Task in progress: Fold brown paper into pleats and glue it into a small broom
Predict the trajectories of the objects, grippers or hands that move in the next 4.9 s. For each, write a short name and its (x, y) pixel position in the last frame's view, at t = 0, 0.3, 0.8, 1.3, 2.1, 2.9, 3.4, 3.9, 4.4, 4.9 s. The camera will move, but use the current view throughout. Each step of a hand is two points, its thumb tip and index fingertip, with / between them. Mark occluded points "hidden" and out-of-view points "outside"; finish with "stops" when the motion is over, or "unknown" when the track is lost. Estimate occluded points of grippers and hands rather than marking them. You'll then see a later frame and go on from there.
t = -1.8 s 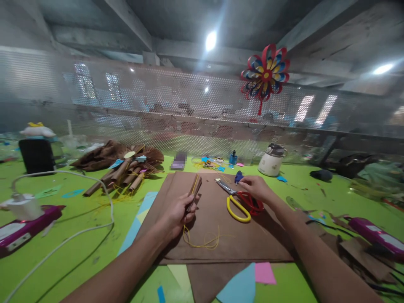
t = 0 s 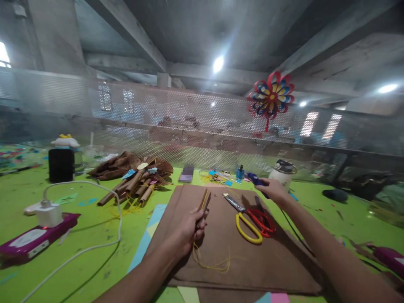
pleated brown paper bundle: (203, 208) (205, 210) (209, 209) (209, 210) (209, 208) (211, 208) stops
blue hot glue gun: (256, 181) (254, 193) (246, 199) (245, 200) (247, 199) (248, 198) (250, 197) (251, 196) (249, 198) (252, 196)
yellow string: (212, 263) (213, 264) (214, 263) (216, 263) (215, 263) (217, 262) (218, 260) stops
left hand: (206, 209)/(208, 215) (207, 212)/(210, 216) (212, 213)/(215, 218) (212, 213)/(216, 217) (213, 212)/(217, 216) (215, 211)/(217, 217) stops
right hand: (256, 186)/(252, 183) (256, 194)/(250, 202) (249, 204)/(242, 217) (247, 204)/(244, 214) (248, 204)/(244, 213) (249, 204)/(244, 212) (251, 202)/(245, 212) (251, 202)/(245, 211) (251, 204)/(246, 217) (252, 200)/(248, 212)

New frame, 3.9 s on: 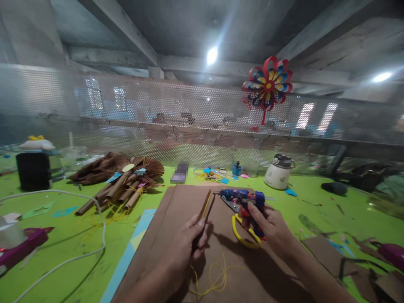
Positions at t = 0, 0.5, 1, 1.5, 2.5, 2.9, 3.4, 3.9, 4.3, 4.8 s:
right hand: (248, 207)/(242, 216) (248, 210)/(243, 223) (249, 205)/(245, 218) (248, 209)/(247, 224) (248, 210)/(247, 224) (251, 205)/(244, 214) (250, 207)/(243, 219) (245, 212)/(241, 227) (251, 207)/(245, 217) (252, 207)/(246, 218)

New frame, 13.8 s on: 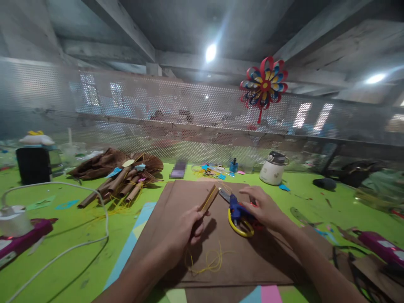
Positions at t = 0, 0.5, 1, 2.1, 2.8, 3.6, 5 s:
pleated brown paper bundle: (206, 205) (220, 211) (220, 214) (220, 215) (220, 216) (219, 216) (209, 217)
blue hot glue gun: (237, 209) (258, 211) stops
yellow string: (207, 263) (217, 258) (216, 255) hidden (216, 256) (216, 255) (208, 262)
left hand: (204, 212)/(209, 217) (212, 226)/(220, 221) (219, 221)/(221, 227) unknown
right hand: (241, 203)/(237, 195) (219, 207)/(227, 189) (223, 207)/(224, 195) (233, 198)/(226, 193) (229, 201)/(222, 195) (227, 202)/(226, 191) (240, 194)/(243, 208)

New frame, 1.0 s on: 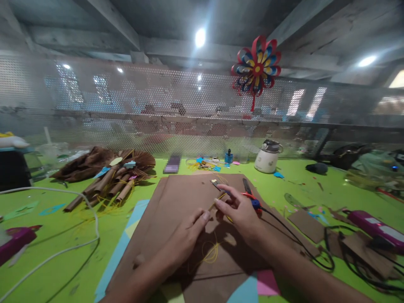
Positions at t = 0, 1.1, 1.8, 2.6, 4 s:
pleated brown paper bundle: (213, 209) (213, 210) (213, 211) (212, 210) (202, 212)
yellow string: (210, 251) hidden (210, 251) (210, 250) (202, 258)
right hand: (215, 201)/(217, 188) (226, 191)/(219, 187) (222, 195)/(215, 189) (220, 196)/(220, 184) (233, 186)/(237, 200)

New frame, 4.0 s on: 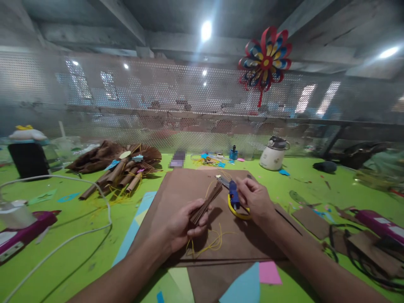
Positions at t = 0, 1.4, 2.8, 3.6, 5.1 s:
pleated brown paper bundle: (206, 204) (212, 218) (217, 219) (215, 218) (204, 216)
yellow string: (206, 245) (202, 245) (207, 247) (203, 247) (202, 228)
left hand: (204, 202)/(210, 212) (214, 209)/(221, 217) (217, 211)/(225, 220) (217, 211)/(223, 225) (209, 200)/(205, 210)
right hand: (237, 180)/(240, 193) (212, 197)/(219, 207) (216, 199)/(225, 208) (213, 195)/(221, 209) (206, 211)/(213, 228)

